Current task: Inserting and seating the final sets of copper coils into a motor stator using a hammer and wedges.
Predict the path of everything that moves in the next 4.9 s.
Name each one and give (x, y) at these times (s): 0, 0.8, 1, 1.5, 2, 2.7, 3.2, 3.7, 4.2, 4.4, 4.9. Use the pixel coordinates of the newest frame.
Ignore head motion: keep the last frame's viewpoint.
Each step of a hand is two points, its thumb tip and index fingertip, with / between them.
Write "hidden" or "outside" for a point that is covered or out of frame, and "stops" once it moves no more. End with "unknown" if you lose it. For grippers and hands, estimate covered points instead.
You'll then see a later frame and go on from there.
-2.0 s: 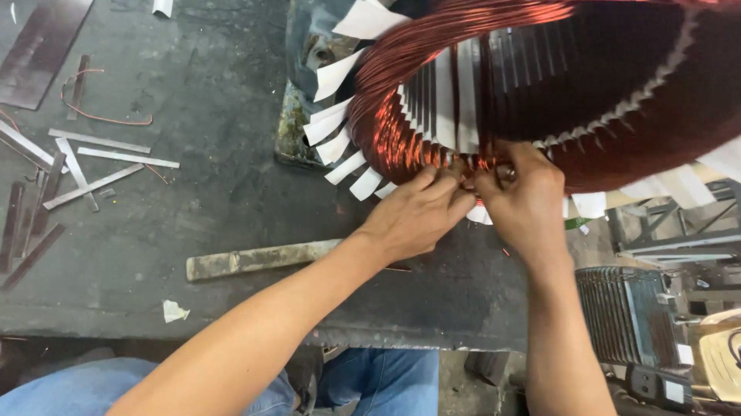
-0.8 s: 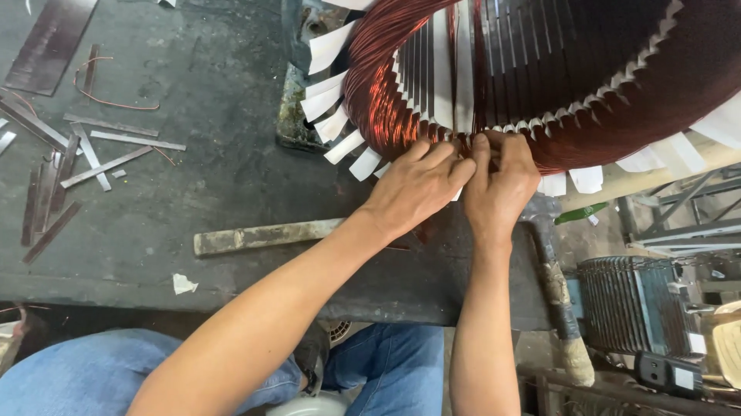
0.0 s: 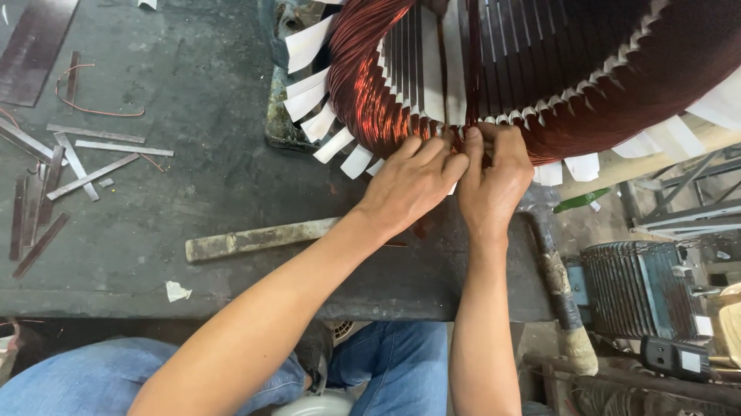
right hand: (477, 127)/(477, 127) (474, 128)/(475, 129) (476, 127)/(478, 130) (475, 129)/(478, 132) (476, 130)/(478, 132) (475, 128)/(477, 128) (472, 129)/(476, 129) (457, 149)/(467, 136) (458, 150)/(463, 140) (457, 148)/(463, 139) (452, 147)/(463, 142)

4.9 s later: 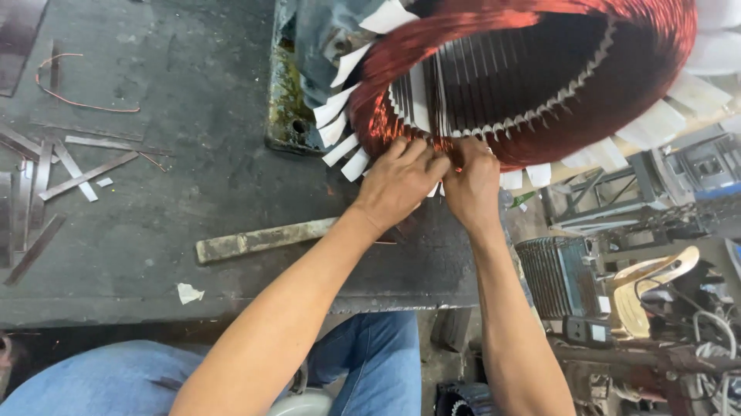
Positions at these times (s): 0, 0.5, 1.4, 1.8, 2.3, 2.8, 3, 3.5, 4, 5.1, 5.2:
left hand: (430, 167)/(436, 165) (433, 168)/(437, 163) (430, 169)/(439, 162) (429, 169)/(438, 160) (423, 169)/(439, 161) (429, 171)/(435, 162) (439, 175)/(437, 156) (434, 171)/(443, 152) (429, 167)/(452, 148) (429, 167)/(444, 158) (429, 167)/(445, 158)
right hand: (437, 155)/(445, 151) (433, 154)/(441, 150) (437, 155)/(439, 160) (433, 154)/(442, 149) (437, 159)/(436, 157) (434, 158)/(432, 163) (438, 166)/(434, 165) (435, 162)/(435, 162) (443, 153)/(440, 165) stops

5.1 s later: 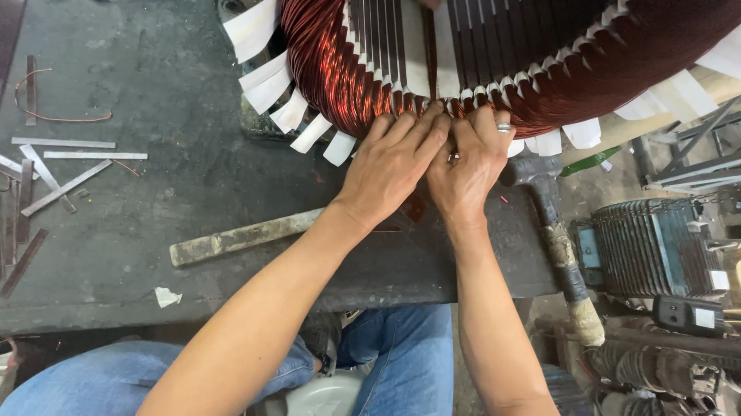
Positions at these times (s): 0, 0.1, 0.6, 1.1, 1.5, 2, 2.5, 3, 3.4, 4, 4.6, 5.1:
left hand: (425, 140)/(442, 127) (425, 140)/(443, 126) (422, 139)/(444, 120) (422, 140)/(443, 125) (426, 141)/(445, 124) (427, 136)/(442, 118) (427, 135)/(442, 117) (424, 132)/(441, 118) (426, 133)/(441, 118) (426, 131)/(441, 110) (425, 133)/(439, 115) (425, 134)/(440, 119)
right hand: (450, 121)/(445, 135) (451, 121)/(445, 136) (452, 120)/(445, 132) (450, 121)/(443, 133) (454, 130)/(446, 140) (465, 143)/(448, 147) (466, 139)/(448, 146) (463, 142)/(450, 150) (463, 142)/(448, 147) (462, 145)/(447, 142) (462, 143)/(449, 146) (462, 138)/(450, 151)

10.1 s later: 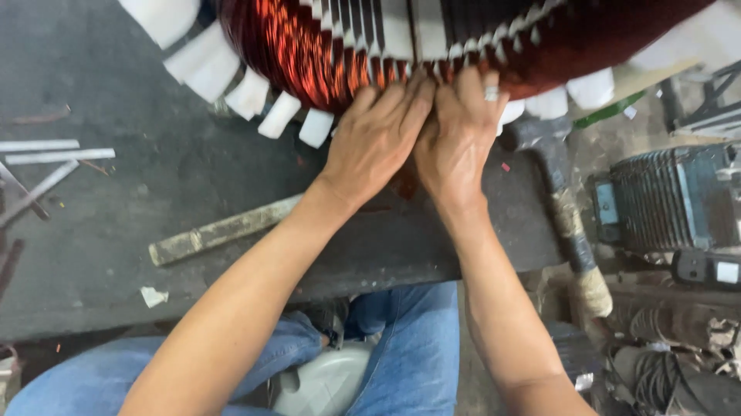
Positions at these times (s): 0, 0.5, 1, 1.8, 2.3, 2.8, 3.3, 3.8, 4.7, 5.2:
pair of white paper guide strips: (413, 28) (413, 28) (413, 28) (413, 28) outside outside (353, 249) (172, 101) stops
left hand: (409, 102)/(427, 78) (411, 105)/(423, 79) (411, 114)/(422, 91) (412, 115)/(412, 101) (408, 114)/(417, 91) (403, 112)/(419, 86) (420, 124)/(419, 113) (409, 134)/(426, 95) (411, 112)/(427, 85) (410, 111)/(429, 84)
right hand: (451, 105)/(436, 113) (466, 99)/(428, 95) (434, 18)/outside (402, 27)/(387, 10) (383, 60)/(399, 18) (502, 28)/(518, 52) (341, 317)/(339, 328) (225, 204)/(203, 155) (435, 99)/(434, 71) (433, 98)/(433, 70)

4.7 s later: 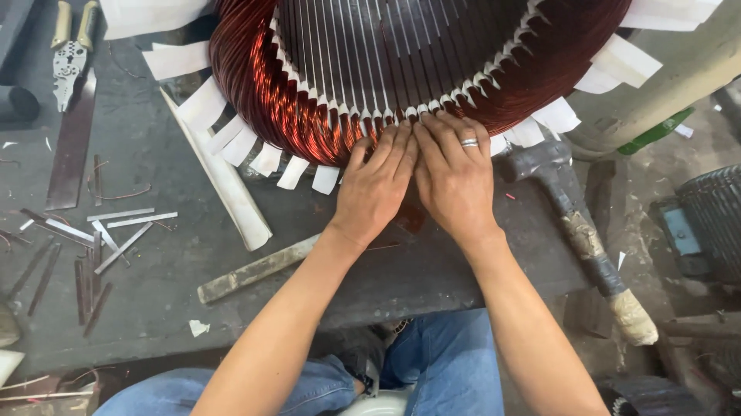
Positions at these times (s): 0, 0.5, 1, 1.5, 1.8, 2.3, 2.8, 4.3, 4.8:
left hand: (405, 158)/(416, 135) (403, 158)/(417, 135) (404, 157)/(417, 136) (404, 157)/(418, 137) (406, 156)/(417, 137) (408, 159)/(419, 141) (409, 157)/(416, 142) (410, 162)/(419, 146) (380, 135)/(383, 111)
right hand: (419, 146)/(415, 124) (418, 145)/(415, 124) (419, 144)/(415, 125) (419, 145)/(415, 126) (418, 145)/(414, 128) (419, 145)/(414, 130) (418, 145)/(412, 132) (427, 147)/(415, 138) (558, 247)/(583, 218)

